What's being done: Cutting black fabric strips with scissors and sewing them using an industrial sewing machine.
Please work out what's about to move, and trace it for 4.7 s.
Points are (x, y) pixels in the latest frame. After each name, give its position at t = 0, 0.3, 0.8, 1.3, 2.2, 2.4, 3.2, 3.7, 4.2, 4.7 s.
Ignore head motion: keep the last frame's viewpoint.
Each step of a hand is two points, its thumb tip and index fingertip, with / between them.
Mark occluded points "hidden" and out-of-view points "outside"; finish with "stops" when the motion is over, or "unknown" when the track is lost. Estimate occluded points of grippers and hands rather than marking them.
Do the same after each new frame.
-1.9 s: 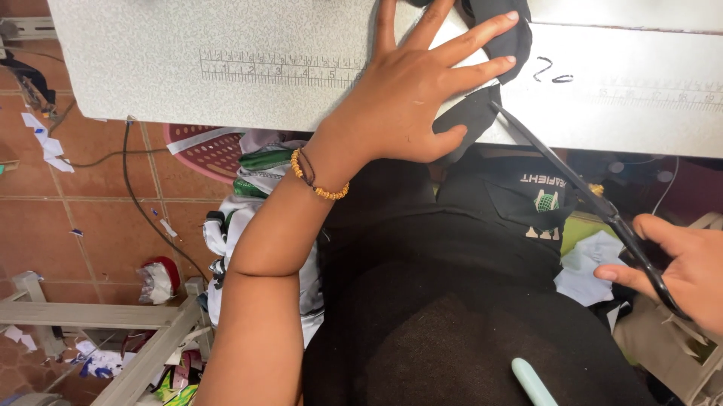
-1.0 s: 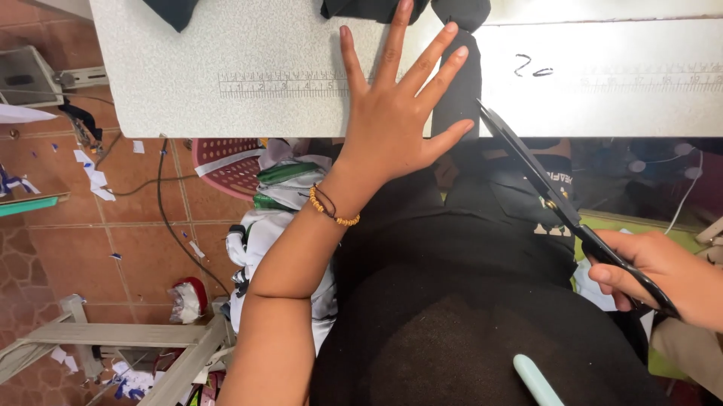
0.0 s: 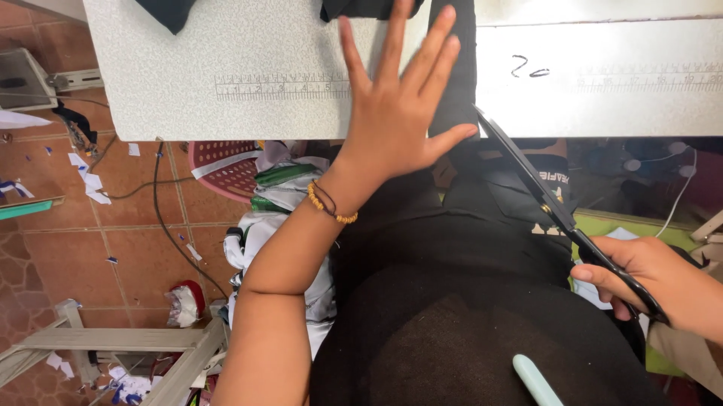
large black tailor's scissors: (559, 214) (565, 217) (558, 217) (582, 213) (586, 207) (583, 210) (580, 208) (575, 212) (577, 216) (571, 209)
long black fabric strip: (459, 70) (458, 76) (446, 66) (445, 79) (433, 84) (436, 83) (449, 81) (444, 80) (425, 75) (433, 75)
left hand: (480, 128)/(461, 52) (483, 132)/(455, 46) (466, 117)/(459, 95) (471, 115)/(431, 12) (434, 69)/(395, 7) unknown
right hand: (573, 270)/(591, 287) (589, 276)/(603, 286) (581, 274)/(597, 291) (595, 267)/(617, 274) (604, 268)/(625, 276) (604, 267)/(623, 275) (592, 262)/(622, 276) (590, 272)/(620, 286) (598, 276)/(617, 288) (584, 264)/(616, 286)

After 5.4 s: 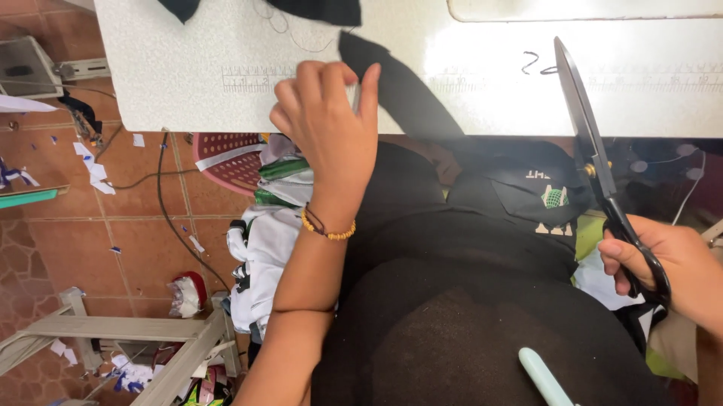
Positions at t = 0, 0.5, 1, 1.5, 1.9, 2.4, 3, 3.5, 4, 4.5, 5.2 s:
large black tailor's scissors: (602, 178) (586, 183) (721, 7) outside outside outside (701, 35) (582, 155) (589, 155) (582, 165) (576, 179)
long black fabric strip: (401, 90) (367, 44) (400, 68) (484, 129) (431, 125) (465, 109) (464, 48) (463, 57) (465, 66) (466, 64) (469, 49)
left hand: (374, 68)/(352, 85) (447, 51)/(455, 31) (381, 36)/(388, 39) (511, 135)/(481, 133) (405, 92)/(392, 77) (464, 83)/(450, 55) (471, 104)/(465, 45) (467, 105)/(455, 62) (468, 111)/(460, 66) (473, 110)/(475, 54) (471, 103)/(472, 89)
right hand: (600, 239)/(612, 270) (581, 249)/(600, 270) (700, 90)/(717, 71) (485, 169)/(511, 88) (529, 199)/(515, 211) (508, 181)/(497, 176) (697, 154)/(684, 127) (610, 224)/(634, 239) (597, 217)/(650, 235) (605, 226)/(614, 245) (586, 229)/(605, 256)

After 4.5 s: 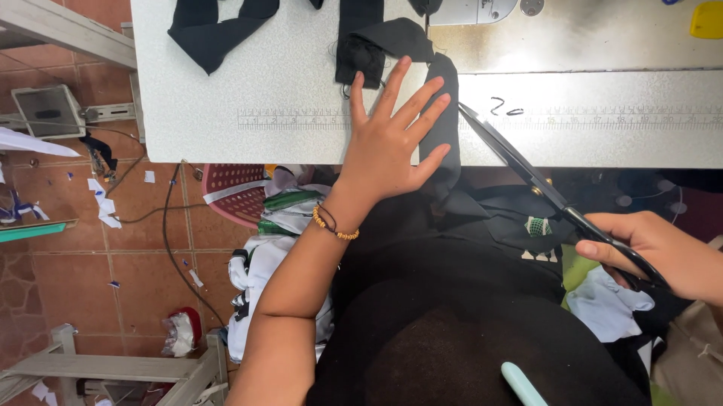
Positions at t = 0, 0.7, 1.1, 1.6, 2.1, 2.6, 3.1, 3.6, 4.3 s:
large black tailor's scissors: (547, 189) (541, 201) (550, 207) (551, 210) (555, 206) (583, 191) (567, 208) (553, 216) (549, 213)
long black fabric strip: (442, 107) (443, 96) (443, 109) (440, 115) (441, 114) (378, 100) (435, 98) (439, 111) (440, 110)
left hand: (450, 144)/(448, 99) (447, 138)/(447, 127) (460, 150)/(443, 84) (453, 136)/(414, 82) (444, 149)/(458, 100) (363, 62)/(310, 26) (450, 145)/(456, 93) (462, 164)/(461, 87) (465, 163)/(445, 76)
right hand: (578, 246)/(588, 264) (560, 249)/(581, 274) (578, 259)/(569, 272) (580, 266)/(602, 280) (581, 263)/(604, 272) (601, 244)/(617, 266) (604, 269)/(622, 279) (577, 276)/(598, 280) (579, 273)/(603, 279)

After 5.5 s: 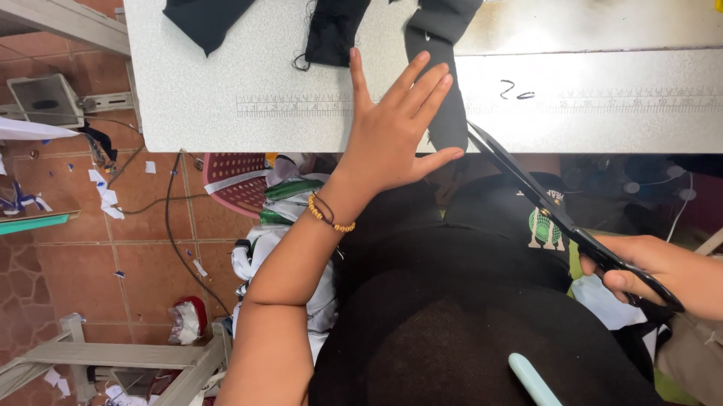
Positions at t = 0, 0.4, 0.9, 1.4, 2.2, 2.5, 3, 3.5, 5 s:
large black tailor's scissors: (555, 212) (551, 214) (553, 216) (552, 215) (566, 203) (562, 201) (557, 207) (560, 206) (545, 216)
long black fabric strip: (445, 96) (445, 94) (435, 79) (427, 81) (443, 76) (443, 76) (445, 78) (450, 76) (451, 70)
left hand: (467, 150)/(449, 78) (466, 147)/(448, 73) (461, 134)/(453, 105) (455, 129)/(460, 105) (436, 135)/(449, 124) (434, 134)/(445, 125) (449, 135)/(449, 94) (461, 129)/(455, 100) (459, 118)/(451, 117)
right hand: (595, 273)/(593, 280) (579, 270)/(603, 282) (595, 280)/(598, 283) (580, 274)/(591, 285) (589, 262)/(615, 266) (581, 258)/(611, 266) (594, 268)/(598, 276) (580, 264)/(604, 280) (575, 267)/(584, 286)

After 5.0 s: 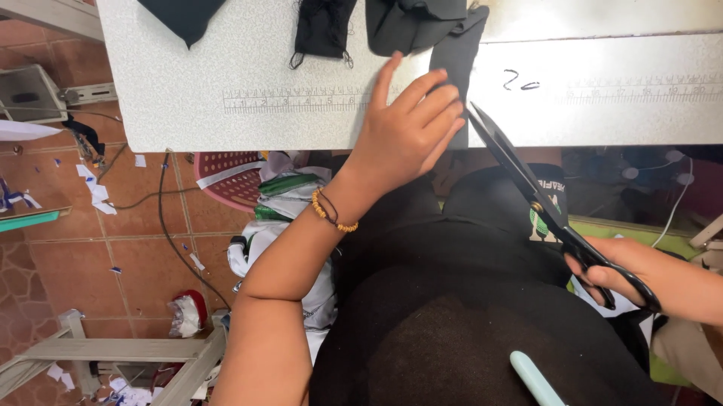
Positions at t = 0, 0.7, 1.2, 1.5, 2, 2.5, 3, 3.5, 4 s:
long black fabric strip: (453, 62) (454, 65) (453, 81) (451, 70) (452, 72) (454, 75) (452, 76) (448, 66) (451, 75)
left hand: (462, 114)/(453, 112) (464, 127)/(459, 111) (474, 138)/(458, 60) (473, 134)/(459, 96) (473, 139)/(465, 95) (471, 137)/(456, 83) (473, 139)/(454, 82) (473, 135)/(459, 120) (464, 135)/(453, 74)
right hand: (580, 265)/(589, 283) (576, 269)/(590, 286) (574, 270)/(589, 288) (587, 274)/(580, 284) (573, 270)/(599, 289) (578, 271)/(603, 288) (587, 276)/(587, 289) (576, 273)/(600, 292) (577, 275)/(600, 294)

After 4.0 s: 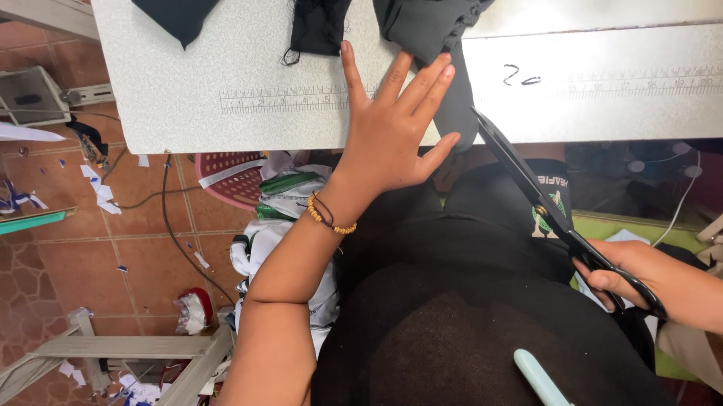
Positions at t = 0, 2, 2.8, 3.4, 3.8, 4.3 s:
large black tailor's scissors: (552, 215) hidden outside outside outside hidden
long black fabric strip: (448, 70) (435, 53) (456, 72) (461, 72) (462, 57) (453, 43)
left hand: (463, 131)/(450, 68) (397, 40)/(443, 35) (411, 57)/(442, 40) (428, 70)/(444, 40) (474, 90)/(463, 39) (430, 116)/(465, 94)

